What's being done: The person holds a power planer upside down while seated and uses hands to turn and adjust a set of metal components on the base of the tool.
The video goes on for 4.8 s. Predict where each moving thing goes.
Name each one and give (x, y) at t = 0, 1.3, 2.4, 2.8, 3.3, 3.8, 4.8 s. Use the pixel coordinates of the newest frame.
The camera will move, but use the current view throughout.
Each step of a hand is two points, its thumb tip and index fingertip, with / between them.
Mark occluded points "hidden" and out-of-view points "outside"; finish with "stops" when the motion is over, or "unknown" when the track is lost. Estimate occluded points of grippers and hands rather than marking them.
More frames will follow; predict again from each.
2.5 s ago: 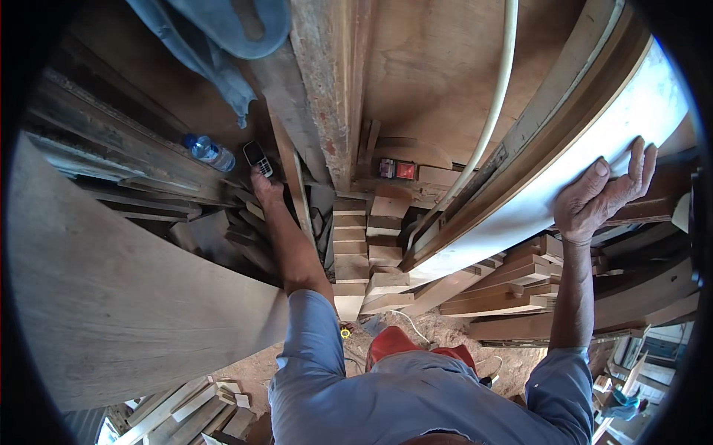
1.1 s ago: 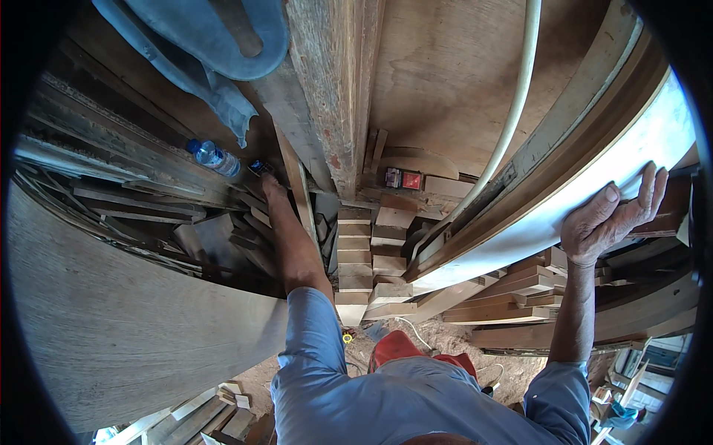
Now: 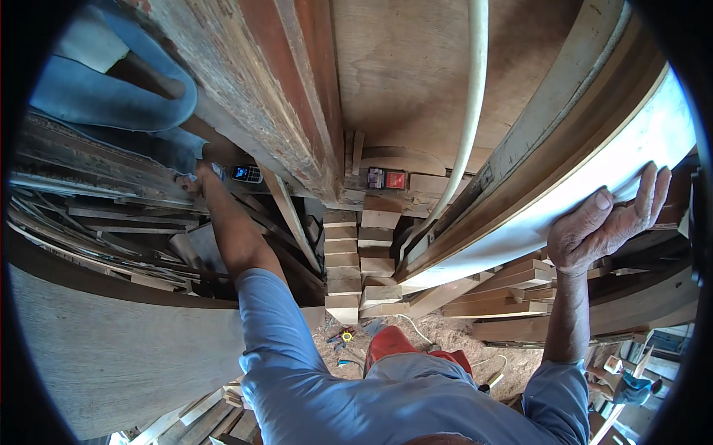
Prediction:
clear plastic water bottle: (212, 172) (378, 375) (410, 381) (419, 423) outside hidden hidden
blue bottle cap: hidden (337, 377) (444, 420) outside (489, 393) (489, 379) (482, 377)
left hand: (200, 160)/(186, 172) (374, 364)/(343, 352) (427, 377)/(413, 359) (415, 430)/(421, 403) outside unknown

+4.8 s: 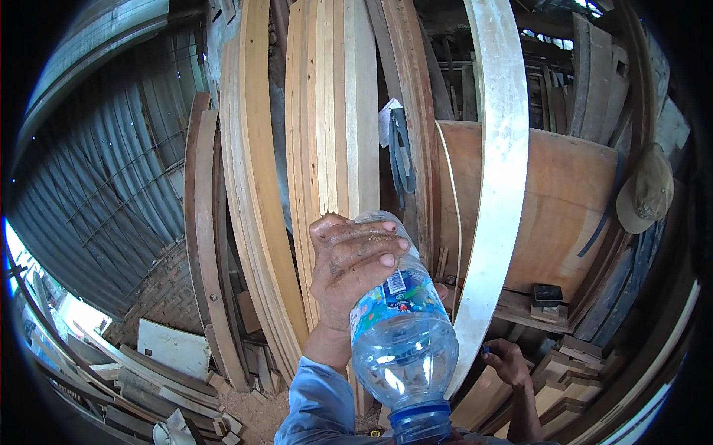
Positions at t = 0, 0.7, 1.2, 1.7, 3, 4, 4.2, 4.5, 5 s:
clear plastic water bottle: (399, 317) (388, 321) (389, 318) (392, 337) (425, 362) (397, 304) (385, 292) (362, 278) (348, 262)
blue bottle cap: (485, 350) (481, 350) (480, 351) (477, 352) (443, 338) (392, 286) (376, 275) (354, 267) (342, 253)
left hand: (434, 283)/(402, 268) (436, 287)/(387, 268) (428, 281)/(391, 263) (417, 315)/(395, 279) (427, 380)/(421, 358) (409, 312)/(399, 308) (397, 292)/(382, 292) (376, 275)/(363, 282) (356, 263)/(350, 269)
right hand: (484, 356)/(484, 349) (480, 357)/(481, 349) (480, 358)/(481, 349) (475, 359)/(476, 350) (441, 350)/(446, 338) (497, 227)/(497, 207) (496, 226)/(498, 208) stops

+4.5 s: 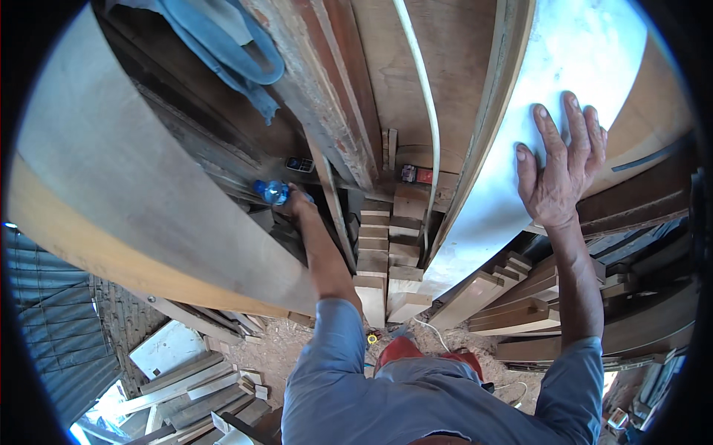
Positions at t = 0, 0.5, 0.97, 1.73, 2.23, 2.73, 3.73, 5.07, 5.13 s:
clear plastic water bottle: (276, 194) (253, 169) (257, 174) (264, 155) hidden hidden hidden hidden hidden
blue bottle cap: (258, 186) (240, 161) (254, 172) (244, 143) hidden hidden hidden hidden hidden
left hand: (293, 184)/(280, 197) (263, 165)/(259, 175) (270, 166)/(256, 180) (289, 171)/(274, 178) (374, 331)/(367, 324) (420, 428)/(416, 428) (433, 434)/(439, 425) (443, 430)/(446, 419) (442, 436)/(444, 425)
right hand: (524, 143)/(536, 104) (536, 156)/(551, 114) (544, 158)/(562, 117) (535, 151)/(552, 111) (529, 102)/(536, 73) (437, 337)/(427, 330) (363, 384)/(368, 381) (382, 384)/(378, 377) (383, 394)/(379, 387)

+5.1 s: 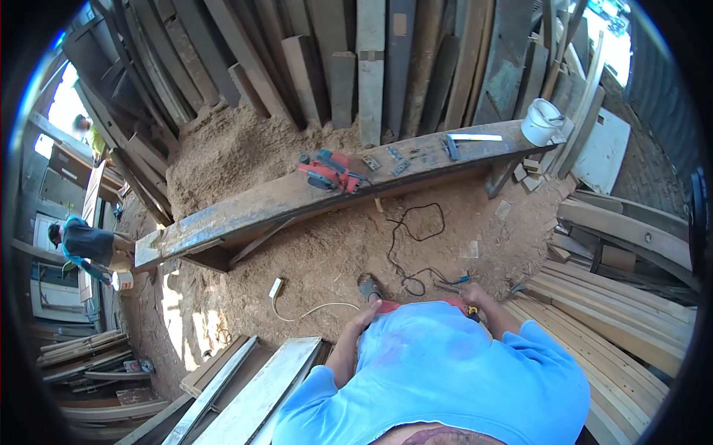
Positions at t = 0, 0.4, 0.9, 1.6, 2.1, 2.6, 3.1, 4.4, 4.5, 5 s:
red power planer: (330, 172) (330, 172) (330, 172) (325, 175) (329, 175) (293, 138) (301, 132) (307, 132) (303, 131) (313, 131)
left hand: (381, 300)/(381, 303) (335, 288)/(331, 289) (308, 235)/(308, 236) (316, 177)/(327, 177) (338, 169)/(335, 169) (265, 157)/(276, 145) (294, 142)/(305, 133) (308, 119)/(318, 117) (306, 119)/(317, 117) (323, 122)/(333, 119)
right hand: (459, 298)/(463, 299) (431, 276)/(433, 281) (393, 207)/(381, 216) (340, 162)/(345, 144) (369, 187)/(376, 181) (335, 149)/(328, 161) (324, 125)/(317, 131) (333, 152)/(336, 155) (359, 156)/(362, 162) (373, 164)/(375, 165)

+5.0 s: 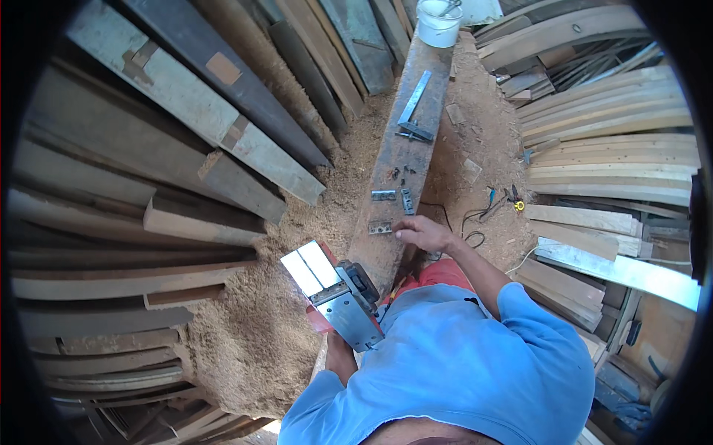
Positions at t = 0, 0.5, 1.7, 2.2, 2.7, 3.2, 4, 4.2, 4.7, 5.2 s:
red power planer: (336, 297) (406, 260) (402, 249) (383, 248) (396, 253) (399, 254) (404, 259) (403, 260) stops
left hand: (334, 279)/(328, 258) (413, 277)/(407, 254) unknown
right hand: (397, 236)/(392, 230) (438, 268)/(424, 231) (413, 267)/(423, 251) (398, 261)/(415, 245) (411, 266)/(419, 250) (417, 271)/(424, 258) (412, 288)/(424, 269) (410, 286)/(423, 269) stops

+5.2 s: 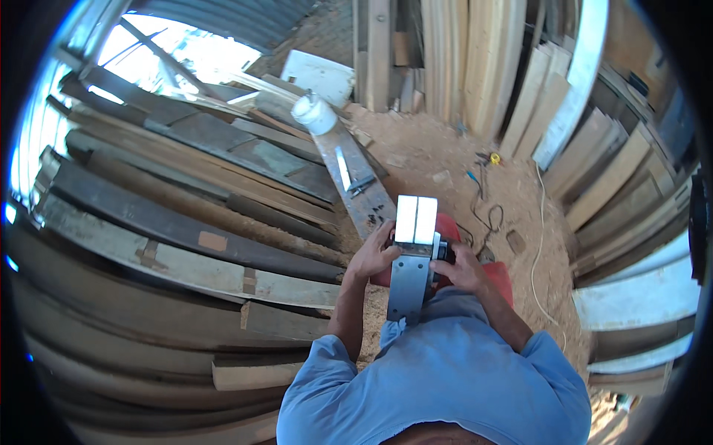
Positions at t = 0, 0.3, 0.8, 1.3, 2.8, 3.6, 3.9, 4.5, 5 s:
red power planer: (413, 256) (385, 288) (411, 273) (415, 275) (421, 272) (420, 277) (418, 273) stops
left hand: (398, 251)/(401, 225) (369, 274)/(368, 252) (406, 262)/(405, 249) (407, 265)/(402, 247) (418, 256)/(405, 246) (422, 255)/(406, 241) (389, 228)/(384, 222) (398, 231)/(401, 221) (391, 236)/(393, 232)
right hand: (431, 265)/(430, 244) (405, 287)/(401, 266) (428, 280)/(431, 273) (430, 278)/(428, 266) (524, 307)/(526, 318) (408, 222)/(420, 220) stops

